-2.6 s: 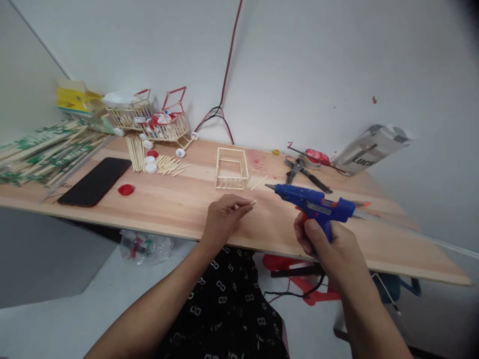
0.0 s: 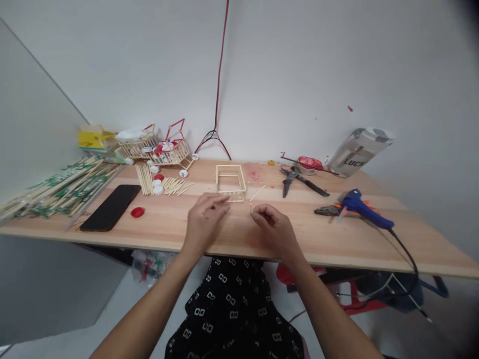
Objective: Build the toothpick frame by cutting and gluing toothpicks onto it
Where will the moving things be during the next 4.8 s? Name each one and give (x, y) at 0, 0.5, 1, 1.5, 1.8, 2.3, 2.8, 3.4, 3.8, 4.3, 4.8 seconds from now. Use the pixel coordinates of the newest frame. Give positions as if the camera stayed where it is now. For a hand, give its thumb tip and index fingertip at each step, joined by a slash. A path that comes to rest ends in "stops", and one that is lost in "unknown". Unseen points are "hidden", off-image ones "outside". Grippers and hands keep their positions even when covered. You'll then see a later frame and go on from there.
short cut toothpick piece: (251, 208) (252, 205) (253, 201) (250, 188) stops
left hand: (230, 206)/(232, 197) (226, 189)/(231, 188) (227, 192)/(231, 196) (234, 185)/(234, 186) (234, 186)/(236, 187) (235, 187)/(237, 188) (235, 187)/(237, 189) (237, 188)/(237, 190) (237, 187)/(238, 189) (236, 186)/(236, 187) (238, 189)/(238, 190)
right hand: (254, 214)/(253, 218) (255, 210)/(254, 214) (256, 205)/(255, 209) (256, 194)/(255, 196) (256, 193)/(255, 196) (256, 193)/(256, 196) (256, 193)/(255, 196) (254, 192)/(254, 196) (255, 193)/(256, 196) (259, 198)/(256, 206) (254, 197)/(253, 206)

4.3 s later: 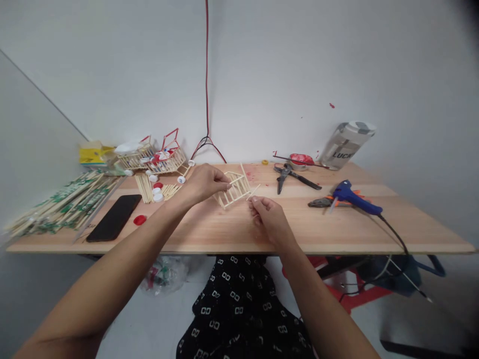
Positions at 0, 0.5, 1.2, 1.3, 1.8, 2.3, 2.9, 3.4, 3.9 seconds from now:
blue hot glue gun: (347, 193) (347, 193) (347, 193) (347, 193) (347, 193) (347, 193) (347, 193) (345, 192) (376, 189)
right hand: (252, 196)/(251, 204) (247, 196)/(247, 204) (246, 196)/(246, 203) (246, 195)/(246, 203) (246, 196)/(246, 204) (246, 197)/(247, 203) (300, 197)/(296, 195) (349, 201)/(355, 189) (361, 196)/(367, 192)

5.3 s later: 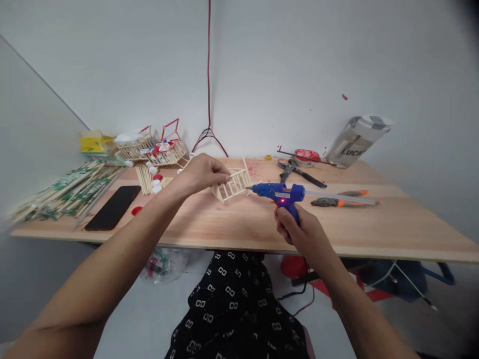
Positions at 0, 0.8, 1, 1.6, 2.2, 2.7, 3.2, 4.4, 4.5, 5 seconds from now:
blue hot glue gun: (281, 194) (283, 193) (281, 192) (280, 193) (276, 197) (276, 194) (276, 198) (279, 201) (278, 201) (275, 203)
right hand: (278, 209)/(280, 221) (279, 206)/(283, 220) (278, 205)/(282, 219) (276, 208)/(281, 220) (273, 212)/(278, 223) (273, 209)/(278, 221) (273, 212)/(279, 224) (275, 215)/(283, 227) (275, 216)/(282, 228) (271, 217)/(278, 229)

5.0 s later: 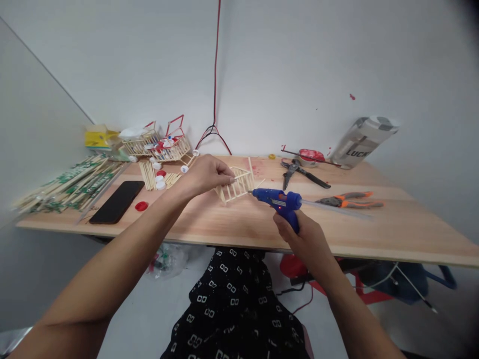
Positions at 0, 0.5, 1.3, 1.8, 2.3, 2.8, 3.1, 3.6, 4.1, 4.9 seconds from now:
blue hot glue gun: (281, 200) (280, 200) (278, 200) (276, 202) (278, 201) (281, 204) (301, 189) (347, 186) (350, 195) (338, 199)
short cut toothpick piece: (248, 182) (247, 182) (247, 182) (247, 182) (247, 183) (247, 183) (247, 182) (245, 185) (245, 194) (248, 201)
left hand: (233, 181)/(233, 181) (234, 180)/(233, 181) (234, 181)/(233, 181) (234, 181)/(233, 181) (233, 181)/(233, 181) (233, 180)/(232, 181) (231, 181)/(232, 181) (228, 184)/(230, 184) (229, 189)/(228, 192) (230, 199)/(232, 200)
right hand: (275, 215)/(282, 227) (276, 215)/(279, 224) (272, 216)/(277, 224) (272, 217)/(277, 226) (273, 217)/(277, 224) (274, 220)/(280, 229) (294, 205)/(291, 217) (337, 195)/(347, 191) (347, 201)/(354, 195) (287, 199)/(286, 192)

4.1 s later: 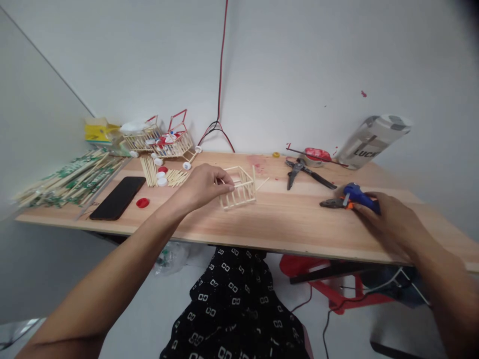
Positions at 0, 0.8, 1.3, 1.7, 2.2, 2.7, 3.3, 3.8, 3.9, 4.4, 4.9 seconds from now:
short cut toothpick piece: (250, 192) (253, 201) hidden hidden hidden hidden hidden (249, 212) (250, 212) (253, 210) (257, 194)
left hand: (234, 188)/(232, 190) (234, 198)/(236, 199) (232, 200)/(237, 205) (234, 205)/(239, 210) (216, 214)/(225, 199) (218, 218)/(226, 198) (218, 218)/(226, 198) (218, 218)/(221, 195) (220, 218)/(220, 195) (221, 210)/(225, 193) (226, 195)/(229, 186)
right hand: (354, 202)/(361, 196) (293, 199)/(293, 192) (251, 207)/(248, 195) (250, 212)/(246, 203) (248, 212)/(245, 210) (246, 209)/(247, 209) (245, 209)/(248, 210) (255, 206)/(248, 190) (267, 203)/(260, 184) (262, 214)/(260, 212) (266, 197)/(265, 199)

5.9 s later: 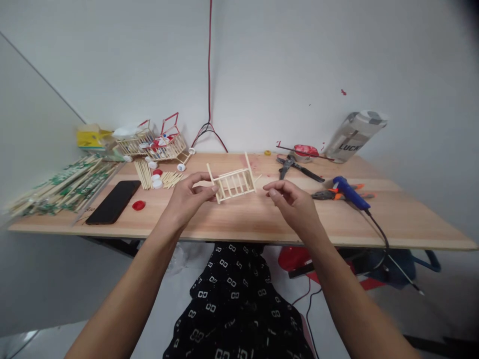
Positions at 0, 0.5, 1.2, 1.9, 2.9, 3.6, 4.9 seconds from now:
wooden toothpick frame: (234, 182) (228, 175) (222, 169) (225, 176) (222, 176) (233, 182) (233, 182)
short cut toothpick piece: (246, 181) (241, 171) (235, 163) (237, 181) (229, 184) (241, 198) (240, 198)
long wooden toothpick: (259, 181) (259, 181) (259, 181) (251, 186) (259, 193) (288, 205) (280, 158)
left hand: (221, 188)/(218, 180) (217, 181)/(212, 174) (210, 177)/(206, 169) (211, 183)/(213, 175) (206, 182)/(206, 174) (214, 192)/(220, 184) (190, 176)/(192, 179)
right hand: (271, 190)/(266, 190) (353, 201)/(349, 198) (294, 198)/(290, 195) (259, 188)/(253, 182) (264, 192)/(264, 195) (285, 197)/(286, 200) (269, 159)/(272, 166)

